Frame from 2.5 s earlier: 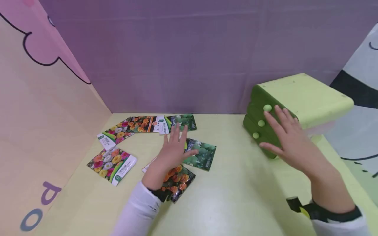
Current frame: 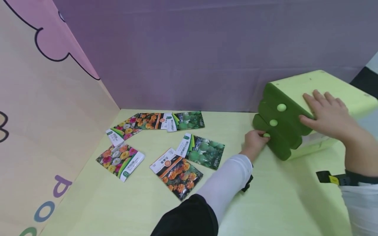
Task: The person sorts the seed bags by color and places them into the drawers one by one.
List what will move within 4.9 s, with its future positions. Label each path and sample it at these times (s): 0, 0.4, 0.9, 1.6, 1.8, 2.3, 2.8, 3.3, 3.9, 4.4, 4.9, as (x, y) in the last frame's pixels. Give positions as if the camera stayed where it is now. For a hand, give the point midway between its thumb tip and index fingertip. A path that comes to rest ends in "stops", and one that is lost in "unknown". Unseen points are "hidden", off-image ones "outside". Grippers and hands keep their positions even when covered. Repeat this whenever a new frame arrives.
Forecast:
green drawer with round knob: (271, 138) (269, 139) (265, 140) (263, 144) (261, 145) (259, 147) (260, 148) (264, 147) stops
left hand: (269, 135) (262, 138) (254, 141) (244, 147) (241, 150) (235, 151) (232, 151) (212, 132) (208, 142) stops

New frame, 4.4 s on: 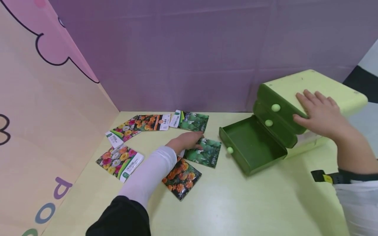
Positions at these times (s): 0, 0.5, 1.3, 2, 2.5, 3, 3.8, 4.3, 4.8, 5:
green gourd seed bag: (200, 152) (199, 151) (203, 126) (216, 121) (228, 132) (228, 135) (232, 136) (237, 136) (242, 132) (246, 131)
left hand: (205, 143) (203, 141) (200, 119) (210, 119) (216, 128) (218, 131) (213, 119) (197, 115) (198, 121) (198, 124)

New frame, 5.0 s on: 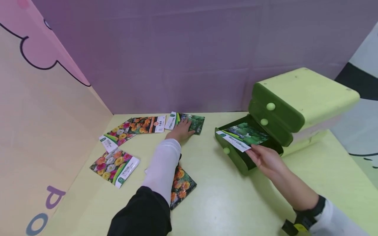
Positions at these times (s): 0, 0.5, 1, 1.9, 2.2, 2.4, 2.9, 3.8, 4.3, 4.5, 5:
green gourd seed bag: (187, 123) (187, 126) (187, 127) (187, 131) (187, 131) (187, 128) (189, 119) (221, 133) (222, 142) (223, 142) (226, 141)
left hand: (194, 125) (193, 128) (192, 125) (189, 129) (186, 125) (186, 119) (188, 111) (215, 124) (218, 134) (218, 135) (218, 130)
right hand: (249, 143) (252, 143) (259, 144) (254, 143) (255, 139) (256, 135) (252, 130) (232, 137) (233, 145) stops

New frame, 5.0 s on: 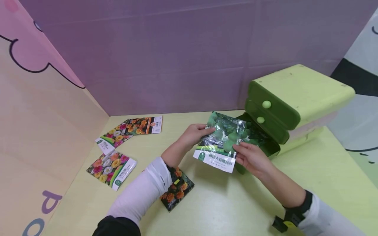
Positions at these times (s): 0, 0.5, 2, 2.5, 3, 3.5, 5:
green drawer with round knob: (257, 139) (257, 139) (257, 139) (257, 139) (257, 139) (243, 145) (252, 139)
green gourd seed bag: (221, 141) (228, 138) (242, 135) (243, 139) stops
left hand: (215, 129) (204, 126) (226, 152) (226, 153) (226, 153) (226, 153) (242, 143)
right hand: (233, 145) (241, 141) (251, 139) (256, 139) (246, 140) (260, 112) unknown

